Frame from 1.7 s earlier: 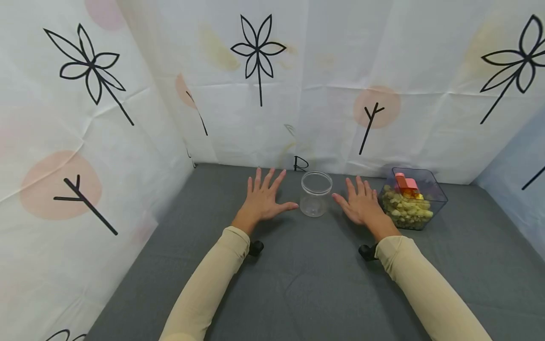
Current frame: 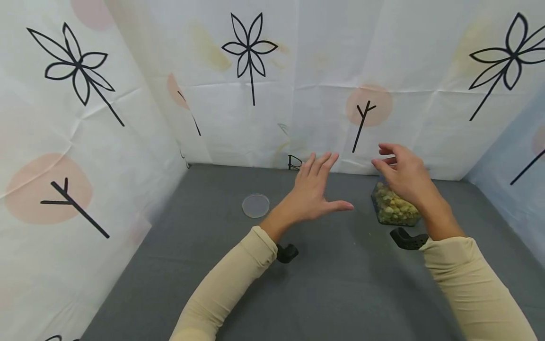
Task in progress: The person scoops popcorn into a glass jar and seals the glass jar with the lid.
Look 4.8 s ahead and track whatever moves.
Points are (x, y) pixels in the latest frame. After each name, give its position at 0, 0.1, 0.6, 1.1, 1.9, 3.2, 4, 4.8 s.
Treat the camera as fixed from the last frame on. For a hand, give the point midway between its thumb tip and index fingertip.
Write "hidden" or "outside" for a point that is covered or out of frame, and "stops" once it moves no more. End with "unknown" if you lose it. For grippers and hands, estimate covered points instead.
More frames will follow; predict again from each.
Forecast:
pink plastic scoop: (398, 183) (398, 183) (398, 183) (398, 183) (402, 183) (406, 182) (409, 185) (414, 186)
left hand: (344, 180) (352, 182) (379, 190) (386, 185) (399, 184) stops
right hand: (376, 153) (380, 153) (394, 162) (391, 169) (398, 172) (411, 168) (420, 172) (439, 173)

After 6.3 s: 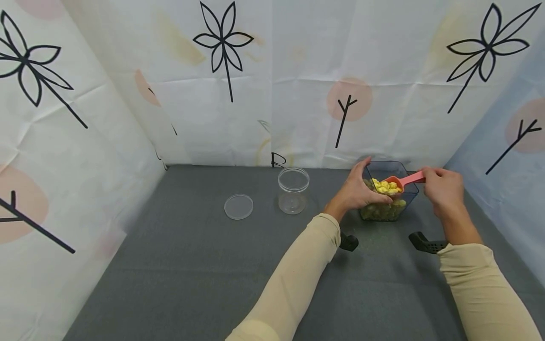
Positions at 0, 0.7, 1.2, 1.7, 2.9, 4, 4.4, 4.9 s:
pink plastic scoop: (399, 183) (401, 184) (401, 186) (399, 187) (402, 184) (405, 181) (408, 178) (410, 174)
scoopful of yellow popcorn: (387, 187) (386, 186) (387, 188) (386, 187) (388, 185) (393, 179) (395, 175) (396, 172)
right hand: (422, 170) (427, 172) (428, 174) (425, 176) (429, 184) (437, 184) (441, 182) (444, 178)

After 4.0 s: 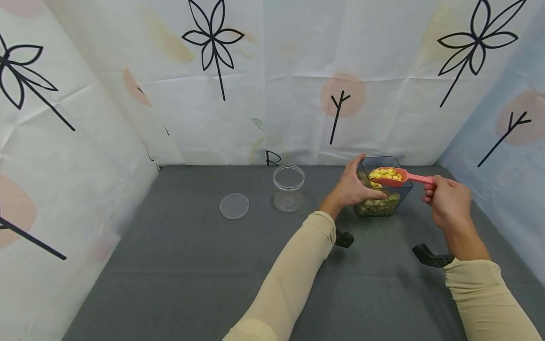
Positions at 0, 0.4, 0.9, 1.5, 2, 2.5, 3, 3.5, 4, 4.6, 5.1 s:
pink plastic scoop: (399, 176) (402, 173) (404, 169) (404, 162) (388, 158) (367, 156) (346, 157) (326, 162) (317, 167) (314, 169) (313, 168)
scoopful of yellow popcorn: (387, 174) (389, 171) (390, 167) (389, 159) (373, 156) (352, 155) (329, 157) (310, 163) (303, 168) stops
left hand: (377, 173) (377, 172) (376, 171) (364, 161) (341, 157) (311, 160) (292, 166) (293, 171) stops
right hand: (431, 178) (434, 176) (437, 172) (437, 164) (420, 157) (399, 153) (376, 151) (353, 155) (344, 159) (341, 159) (340, 153)

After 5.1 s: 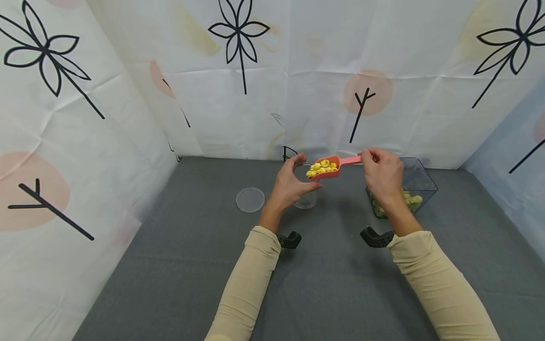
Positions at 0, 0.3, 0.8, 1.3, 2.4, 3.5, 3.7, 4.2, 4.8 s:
pink plastic scoop: (333, 166) (334, 166) (330, 166) (331, 166) (368, 154) (421, 152) (424, 158) (420, 171) (409, 176)
scoopful of yellow popcorn: (322, 169) (321, 169) (305, 198) stops
left hand: (311, 170) (311, 170) (311, 170) (311, 170) (317, 163) (374, 160) (381, 163) (402, 167) (400, 171)
right hand: (362, 152) (361, 152) (359, 150) (360, 150) (406, 135) (466, 130) (467, 135) (450, 148) (434, 156)

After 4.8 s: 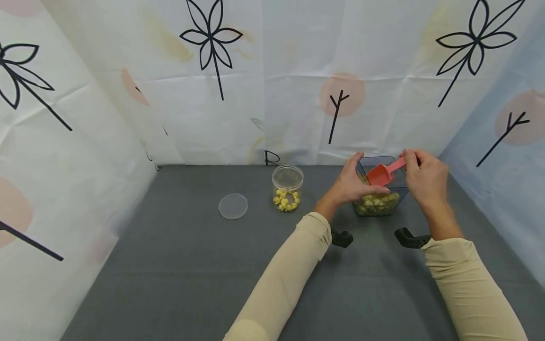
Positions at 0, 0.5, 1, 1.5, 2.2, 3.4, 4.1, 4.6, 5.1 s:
right hand: (405, 153) (397, 158) (396, 160) (397, 162) (395, 161) (396, 162) (402, 164) (404, 165) unknown

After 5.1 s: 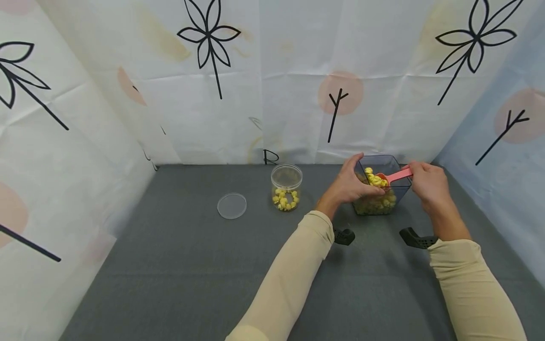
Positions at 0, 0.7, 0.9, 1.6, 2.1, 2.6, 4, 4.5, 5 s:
pink plastic scoop: (385, 180) (390, 180) (391, 179) (395, 179) (399, 175) (404, 174) (407, 167) (397, 161) (382, 155)
scoopful of yellow popcorn: hidden (379, 182) (380, 181) (381, 178) (384, 174) (388, 171) (391, 163) (382, 157) (368, 152)
left hand: (375, 170) (374, 171) (375, 171) (375, 171) (375, 172) (375, 171) (373, 170) (357, 160) (339, 152)

